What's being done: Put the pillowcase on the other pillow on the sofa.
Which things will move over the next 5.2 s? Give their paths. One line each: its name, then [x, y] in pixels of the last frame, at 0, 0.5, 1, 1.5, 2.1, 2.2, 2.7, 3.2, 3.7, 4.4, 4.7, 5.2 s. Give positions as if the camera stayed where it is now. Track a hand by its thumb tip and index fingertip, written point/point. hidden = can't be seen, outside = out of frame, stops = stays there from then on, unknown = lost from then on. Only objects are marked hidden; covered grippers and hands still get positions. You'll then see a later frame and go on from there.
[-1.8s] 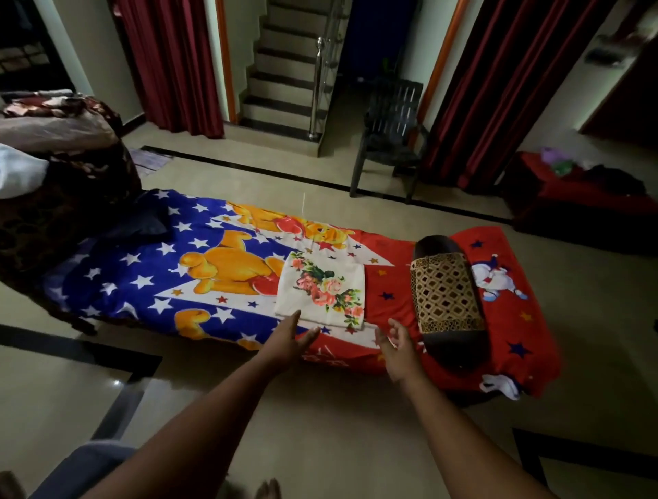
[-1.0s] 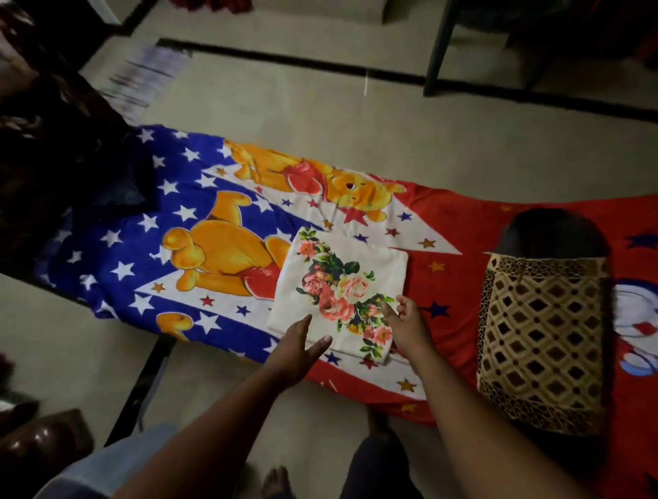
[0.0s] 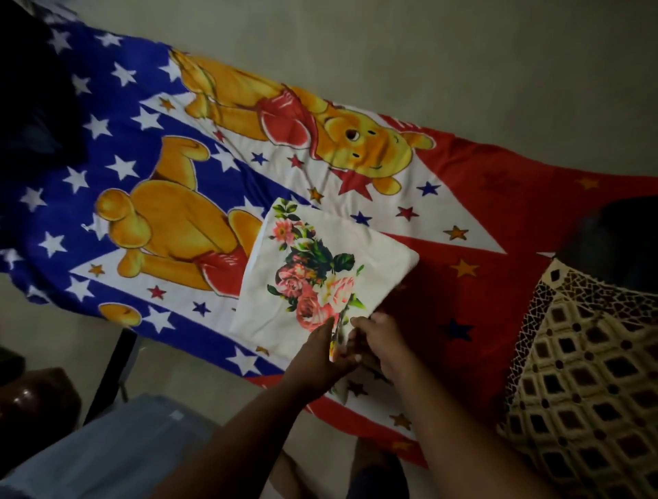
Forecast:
white floral pillowcase: [319, 283] [278, 376] outside outside outside outside outside hidden outside outside outside outside
left hand: [362, 356]/[335, 312] [178, 427]/[191, 386] outside unknown
right hand: [353, 323]/[351, 327] [217, 413]/[254, 374] outside unknown

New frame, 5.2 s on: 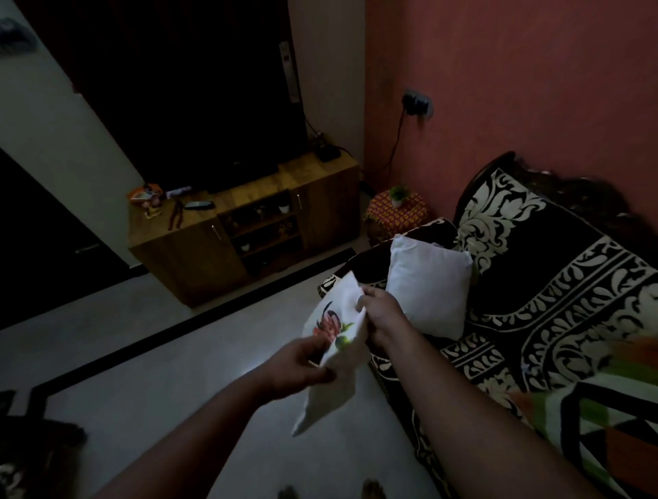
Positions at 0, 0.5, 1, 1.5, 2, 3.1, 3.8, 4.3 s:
white floral pillowcase: [334, 345] [327, 274] [314, 259] [313, 246] [342, 221] [358, 225] [375, 237] [375, 237]
plain white pillow: [429, 286] [429, 286] [429, 286] [429, 286] [429, 286] [429, 286] [429, 286] [450, 290]
left hand: [335, 377]/[340, 364] [311, 263]/[319, 261] [298, 234]/[307, 231] [301, 249]/[298, 206] [321, 189]/[322, 190] [360, 185]/[354, 196] [376, 201]/[372, 210] [372, 200]/[367, 211]
right hand: [358, 309]/[350, 293] [317, 282]/[310, 283] [337, 269]/[344, 276] [331, 227]/[328, 224] [385, 220]/[387, 214] [406, 228]/[401, 242] [415, 268]/[415, 239] [413, 271]/[415, 272]

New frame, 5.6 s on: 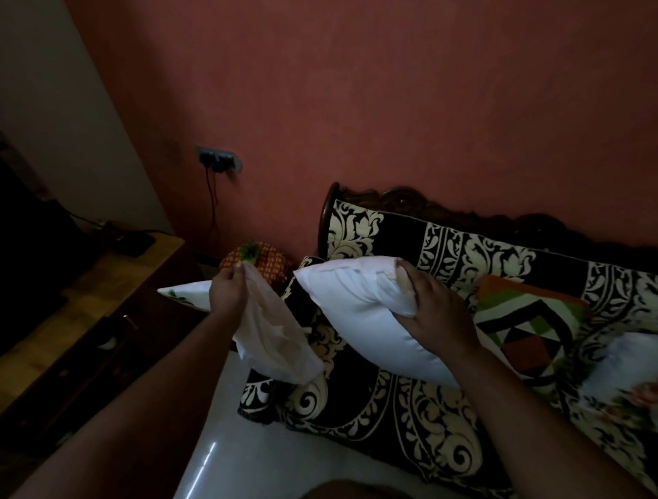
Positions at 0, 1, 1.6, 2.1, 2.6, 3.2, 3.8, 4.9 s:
white floral pillowcase: [265, 329] [347, 309] [315, 291] [324, 261] [360, 263] [374, 262] [388, 255] [336, 269]
plain white pillow: [380, 319] [423, 396] [383, 396] [377, 349] [387, 382] [384, 370] [389, 360] [380, 377]
left hand: [238, 263]/[245, 274] [383, 286]/[380, 304] [372, 319]/[353, 317] [371, 288]/[358, 292] [395, 307]/[394, 303] [382, 332]/[402, 301] [369, 336]/[368, 322] [363, 276]/[356, 272]
right hand: [392, 310]/[401, 261] [388, 344]/[384, 326] [344, 344]/[377, 316] [363, 367]/[400, 299] [372, 318]/[373, 302] [421, 270]/[416, 284] [435, 281]/[432, 283] [387, 326]/[416, 270]

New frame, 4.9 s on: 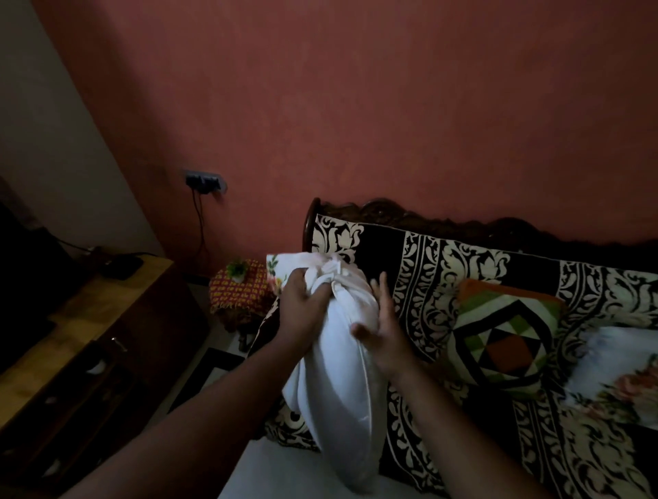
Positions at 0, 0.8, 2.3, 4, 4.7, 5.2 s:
white floral pillowcase: [303, 278] [328, 276] [273, 284] [299, 283] [253, 250] [254, 336]
plain white pillow: [344, 376] [374, 326] [351, 350] [363, 333] [241, 328] [196, 337]
left hand: [328, 282]/[323, 279] [312, 346]/[300, 359] [321, 295]/[316, 292] [334, 341]/[318, 358] [273, 359]/[219, 308] [174, 347]/[169, 319]
right hand: [343, 325]/[379, 275] [375, 316]/[387, 305] [340, 328]/[372, 300] [359, 302]/[363, 302] [239, 321]/[252, 284] [269, 355]/[281, 352]

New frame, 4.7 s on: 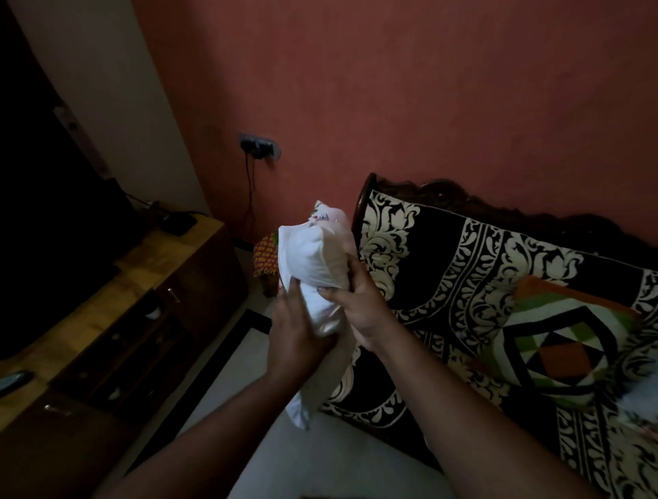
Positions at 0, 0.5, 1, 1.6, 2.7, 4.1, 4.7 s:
white floral pillowcase: [334, 221] [317, 306] [339, 281] [335, 261] [325, 243] [322, 226] [330, 255]
plain white pillow: [316, 298] [265, 300] [297, 258] [297, 252] [284, 230] [278, 221] [272, 256]
left hand: [345, 334]/[293, 276] [244, 308]/[240, 280] [279, 265]/[275, 244] [289, 244]/[273, 241] [279, 230]/[262, 218] [278, 242]/[274, 226] [275, 216]/[252, 239]
right hand: [317, 292]/[330, 255] [328, 327]/[337, 325] [343, 305]/[339, 305] [341, 279]/[338, 282] [327, 254]/[328, 262] [311, 242]/[315, 246] [304, 248]/[308, 253]

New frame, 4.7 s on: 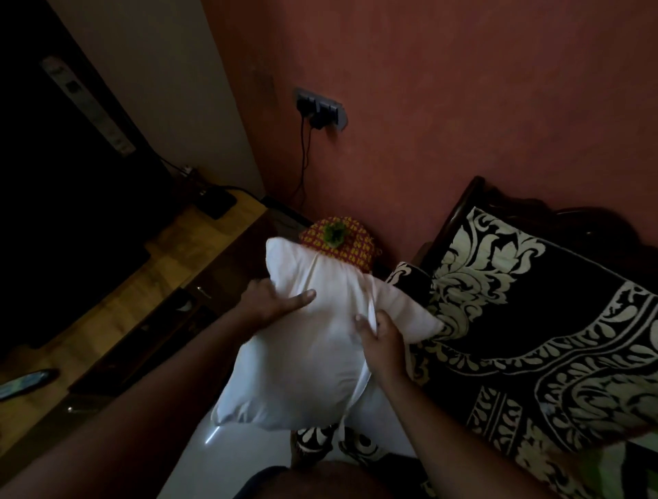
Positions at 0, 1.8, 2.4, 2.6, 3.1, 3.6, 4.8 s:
white floral pillowcase: [396, 340] [329, 291] [345, 352] [350, 299] [367, 291] [392, 287] [371, 285]
plain white pillow: [308, 345] [275, 296] [315, 281] [307, 259] [319, 252] [313, 282] [304, 302]
left hand: [319, 293]/[286, 296] [262, 248]/[252, 244] [314, 292]/[299, 275] [303, 282]/[286, 264] [312, 285]/[297, 264] [318, 316]/[297, 297] [330, 302]/[287, 264]
right hand: [359, 318]/[364, 327] [311, 330]/[320, 346] [339, 324]/[346, 325] [331, 331]/[332, 343] [325, 303]/[326, 327] [356, 284]/[357, 295] [335, 297]/[335, 309]

